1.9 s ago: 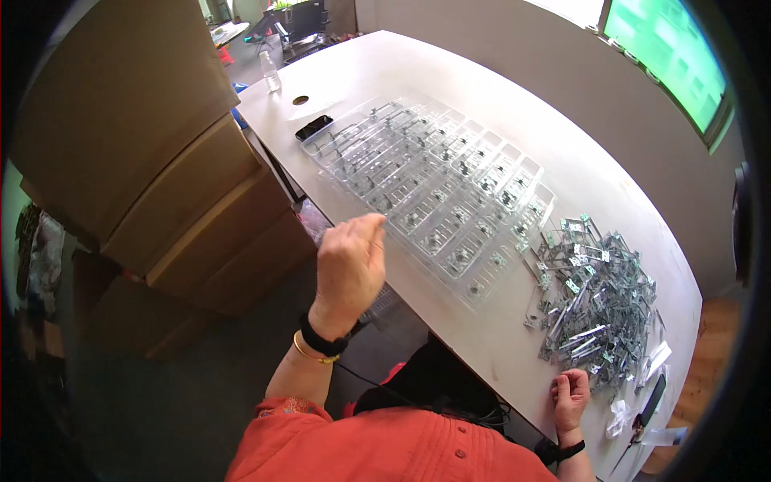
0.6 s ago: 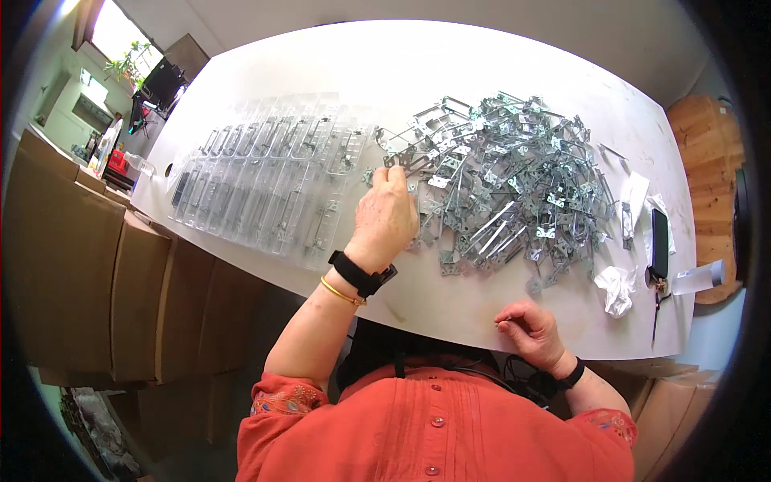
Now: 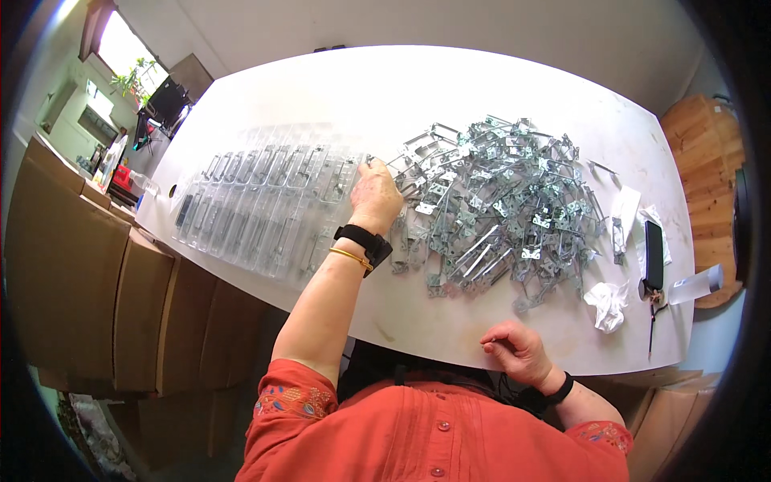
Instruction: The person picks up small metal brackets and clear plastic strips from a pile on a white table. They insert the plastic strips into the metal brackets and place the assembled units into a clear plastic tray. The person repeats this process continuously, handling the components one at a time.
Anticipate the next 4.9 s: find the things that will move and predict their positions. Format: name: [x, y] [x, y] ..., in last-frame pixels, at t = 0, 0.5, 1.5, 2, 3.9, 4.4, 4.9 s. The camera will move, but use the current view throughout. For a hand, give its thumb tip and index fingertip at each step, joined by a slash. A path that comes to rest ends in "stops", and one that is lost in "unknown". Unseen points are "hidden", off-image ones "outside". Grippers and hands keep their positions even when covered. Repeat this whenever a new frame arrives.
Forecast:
small rectangular metal bracket: hidden hidden [416, 283] [423, 323] [448, 309] [442, 312] [409, 327]
left hand: [391, 186]/[378, 172] [383, 185]/[380, 174] [393, 299]/[393, 275] [396, 315]/[407, 297] [450, 341]/[440, 298] [443, 338]/[435, 317] [417, 329]/[409, 302]
right hand: [485, 348]/[486, 342] [487, 347]/[484, 341] [487, 346]/[487, 341] [474, 343]/[474, 338] [454, 325]/[457, 319] [446, 330]/[449, 323] [459, 324]/[455, 323]

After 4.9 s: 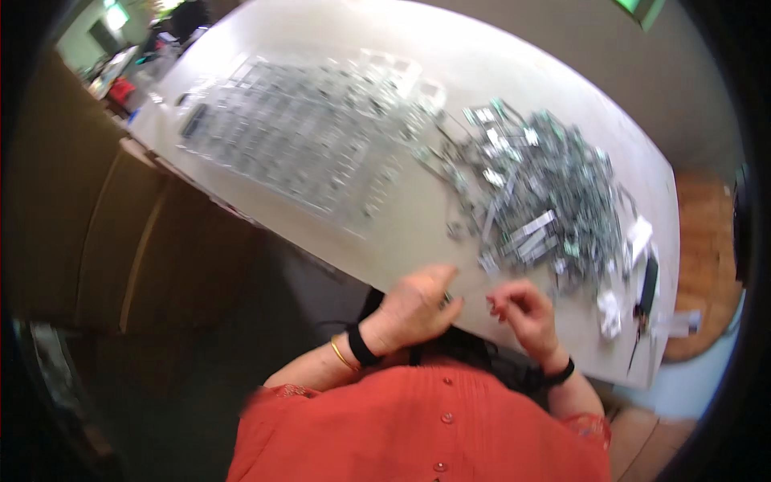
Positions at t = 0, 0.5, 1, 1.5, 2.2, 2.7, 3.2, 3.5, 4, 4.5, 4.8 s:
small rectangular metal bracket: [449, 296] [462, 288] [463, 294] [461, 295] [466, 294] [466, 294] [467, 294] [466, 293] [464, 292] [463, 285] [462, 285]
right hand: [500, 302]/[497, 300] [514, 283]/[513, 275] [500, 286]/[501, 278] [496, 286]/[499, 281] [500, 285]/[501, 281] [501, 284]/[504, 281] [500, 285]/[503, 281] [500, 284]/[504, 280] [504, 281]/[508, 278] [500, 290]/[506, 283] [498, 290]/[503, 284]

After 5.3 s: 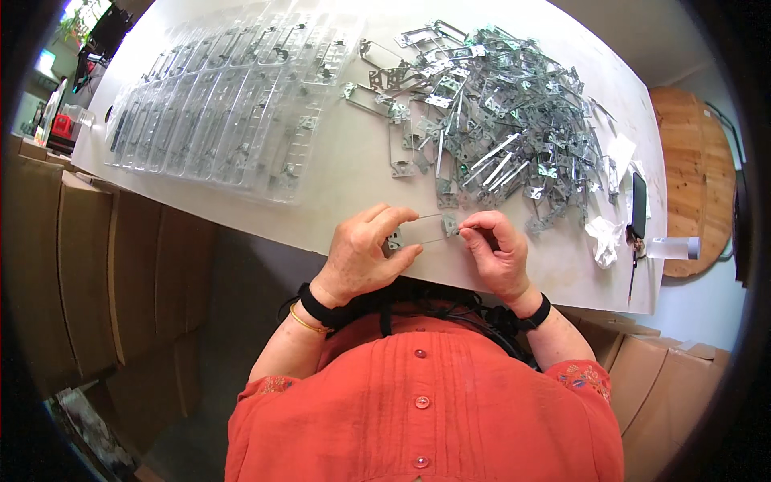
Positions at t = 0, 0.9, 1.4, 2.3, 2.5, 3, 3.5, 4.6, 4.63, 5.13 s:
left hand: [414, 248]/[414, 216] [416, 248]/[415, 217] [417, 248]/[417, 218] [422, 249]/[425, 219] [424, 247]/[432, 216] [415, 235]/[434, 211] [419, 230]/[416, 200] [406, 225]/[410, 208] [410, 227]/[414, 209] [421, 243]/[420, 205]
right hand: [464, 233]/[467, 225] [460, 233]/[465, 227] [463, 232]/[466, 226] [475, 227]/[479, 223] [473, 227]/[476, 225] [463, 234]/[467, 231] [449, 240]/[452, 239] [443, 235]/[444, 231] [442, 236]/[444, 231] [446, 229]/[448, 226]

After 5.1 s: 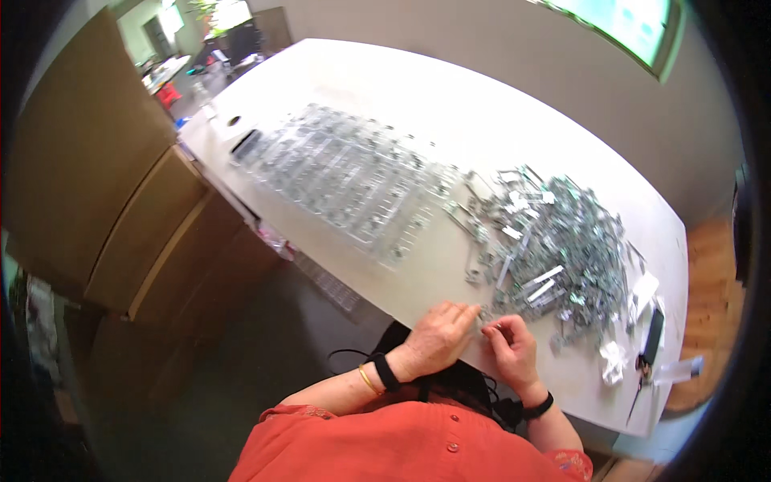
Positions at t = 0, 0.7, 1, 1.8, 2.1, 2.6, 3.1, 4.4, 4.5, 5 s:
small rectangular metal bracket: [477, 322] [473, 313] [474, 307] [473, 318] [477, 322] [470, 332] stops
left hand: [468, 335]/[477, 305] [470, 324]/[478, 298] [471, 319]/[479, 294] [469, 328]/[477, 300] [470, 332]/[476, 303] [467, 339]/[478, 313] [467, 343]/[479, 315] [465, 341]/[475, 317] stops
right hand: [490, 329]/[492, 328] [496, 327]/[498, 325] [500, 321]/[501, 321] [500, 328]/[502, 326] [502, 334]/[504, 332] [506, 334]/[510, 327] [500, 338]/[503, 330] stops

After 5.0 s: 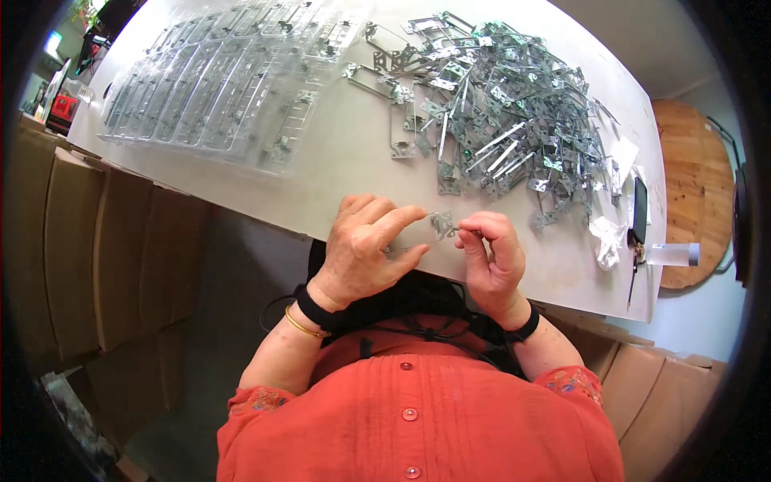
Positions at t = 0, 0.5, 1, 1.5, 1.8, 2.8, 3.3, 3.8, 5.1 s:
small rectangular metal bracket: [420, 234] [423, 241] [423, 241] [425, 241] [423, 240] [426, 238] [451, 225] [435, 198] [355, 189]
left hand: [420, 247]/[424, 214] [420, 255]/[429, 220] [421, 255]/[430, 220] [420, 254]/[429, 220] [419, 254]/[429, 220] [422, 250]/[429, 217] [440, 233]/[447, 209] [431, 209]/[431, 182] [355, 211]/[342, 187]

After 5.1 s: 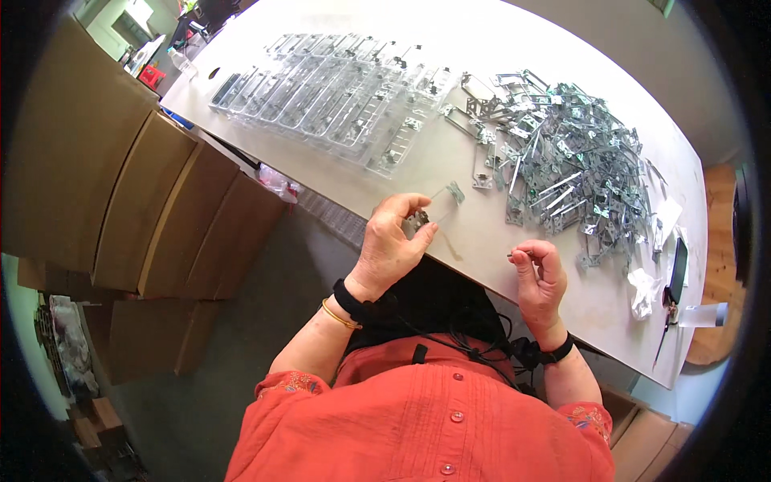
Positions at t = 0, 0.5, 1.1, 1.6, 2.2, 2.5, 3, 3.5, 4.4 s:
small rectangular metal bracket: [437, 206] [441, 204] [444, 206] [343, 105] [254, 32] [269, 26] [283, 31] [284, 34] [286, 42]
left hand: [434, 224]/[427, 203] [422, 218]/[421, 199] [426, 218]/[428, 214] [333, 127]/[336, 122] [248, 44]/[250, 46] [259, 39]/[263, 39] [272, 39]/[275, 41] [274, 44]/[277, 44] [261, 48]/[266, 45]

